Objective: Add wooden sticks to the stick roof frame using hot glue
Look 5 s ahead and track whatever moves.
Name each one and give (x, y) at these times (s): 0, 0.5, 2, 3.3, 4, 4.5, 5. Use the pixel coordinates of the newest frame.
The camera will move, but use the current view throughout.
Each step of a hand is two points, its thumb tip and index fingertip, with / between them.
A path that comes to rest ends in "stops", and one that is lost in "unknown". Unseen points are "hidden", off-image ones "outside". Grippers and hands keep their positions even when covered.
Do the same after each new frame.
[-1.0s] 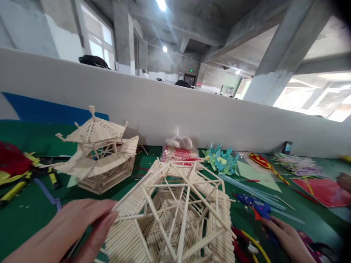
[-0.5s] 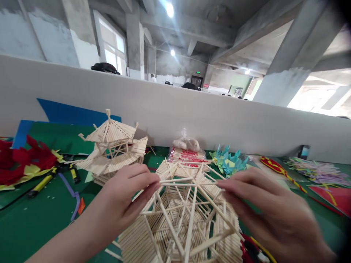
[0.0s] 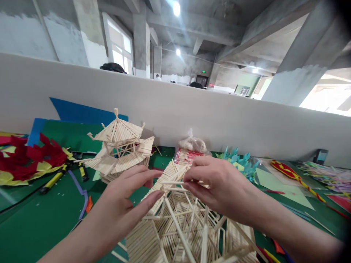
left hand: (161, 191)/(165, 175) (161, 195)/(163, 184) (160, 197)/(165, 183) (160, 198)/(165, 186) (159, 198)/(165, 185) (159, 189)/(164, 190) (158, 189)/(164, 190)
right hand: (187, 183)/(189, 191) (183, 186)/(185, 193) (179, 187)/(175, 193) (201, 178)/(195, 183) (202, 189)/(199, 192) stops

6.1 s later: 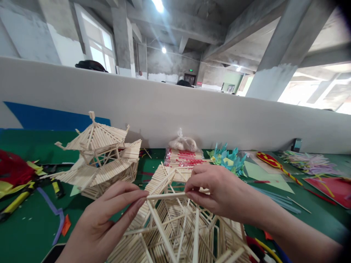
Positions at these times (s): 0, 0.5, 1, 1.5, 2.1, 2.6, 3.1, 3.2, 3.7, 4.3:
left hand: (141, 205)/(150, 199) (141, 205)/(149, 200) (143, 204)/(150, 198) (138, 205)/(144, 191) (141, 204)/(149, 197) (141, 201)/(151, 197) (141, 204)/(152, 199) (141, 204)/(151, 200) (139, 206)/(147, 194) (159, 198)/(168, 193)
right hand: (192, 194)/(189, 199) (191, 193)/(189, 198) (192, 194)/(190, 199) (200, 175)/(208, 188) (189, 197)/(187, 200) (190, 195)/(187, 200) (189, 196)/(186, 201) (189, 194)/(186, 201) (194, 185)/(181, 178) (205, 177)/(192, 170)

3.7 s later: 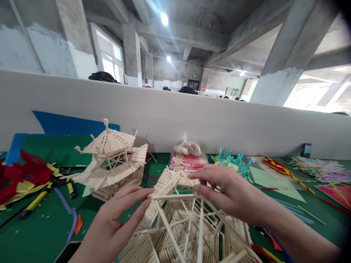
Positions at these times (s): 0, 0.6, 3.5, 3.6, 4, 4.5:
blue hot glue gun: (277, 241) (277, 241) (279, 237) (276, 235) (275, 216) (273, 172)
left hand: (148, 205)/(155, 194) (166, 198)/(174, 194) unknown
right hand: (199, 187)/(186, 180) (209, 179)/(196, 173) outside/(296, 254) (286, 254)/(285, 245) unknown

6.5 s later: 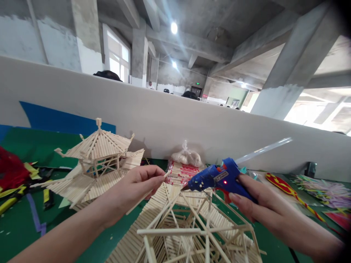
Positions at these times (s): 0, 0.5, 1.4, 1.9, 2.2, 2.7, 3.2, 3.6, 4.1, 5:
wooden stick: (149, 192) (148, 194) (149, 194) (149, 195) (149, 196) (149, 197) (149, 197) stops
blue hot glue gun: (221, 180) (222, 179) (230, 185) (223, 181) (230, 188) (237, 193) (246, 201) (248, 200) (242, 195) (259, 210)
right hand: (231, 195)/(224, 193) (231, 195)/(227, 197) (240, 203)/(236, 202) (234, 199)/(232, 202) (241, 208)/(244, 216) (255, 218)/(242, 202) (263, 227)/(249, 204) (265, 227)/(251, 202) (257, 218)/(247, 211) (279, 243)/(258, 213)

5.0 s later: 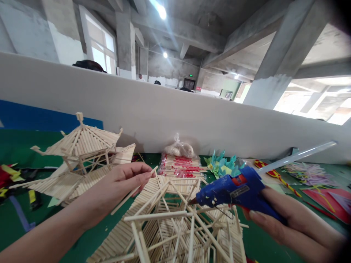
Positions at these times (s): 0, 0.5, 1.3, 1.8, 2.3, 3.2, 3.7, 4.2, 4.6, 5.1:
wooden stick: (134, 191) (134, 191) (132, 191) (130, 192) (131, 192) (130, 167) (160, 161) (166, 166) (178, 169) (172, 178)
blue hot glue gun: (240, 191) (243, 194) (226, 180) (218, 173) (233, 186) (248, 188) (254, 214) (259, 232) stops
left hand: (151, 174)/(154, 177) (151, 175)/(154, 178) (149, 174)/(152, 179) (146, 175)/(150, 178) (146, 175)/(150, 176) (138, 153)/(138, 151) (153, 152)/(153, 152) (161, 159)/(161, 163) (173, 158)/(173, 165) (170, 162)/(169, 169)
right hand: (255, 217)/(239, 194) (260, 220)/(244, 198) (237, 202)/(228, 189) (228, 192)/(224, 191) (249, 207)/(237, 187) (260, 199)/(249, 206) unknown

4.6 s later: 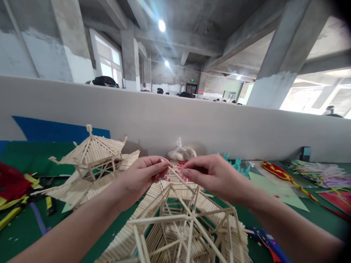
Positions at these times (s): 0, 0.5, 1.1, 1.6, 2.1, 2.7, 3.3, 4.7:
wooden stick: (176, 174) (172, 183) (174, 187) (175, 188) (175, 189) (175, 191) (176, 192) (177, 194)
left hand: (171, 163)/(172, 170) (169, 168)/(168, 174) (170, 170)/(168, 179) (168, 170)/(168, 178) (169, 172)/(167, 181) (169, 172)/(167, 180) (168, 169)/(165, 181) (171, 176)/(169, 182)
right hand: (185, 173)/(186, 183) (171, 179)/(181, 183) (173, 182)/(181, 185) (177, 184)/(185, 186) (179, 186)/(187, 187) (177, 186)/(186, 186) (179, 187)/(187, 186) (186, 183)/(197, 188)

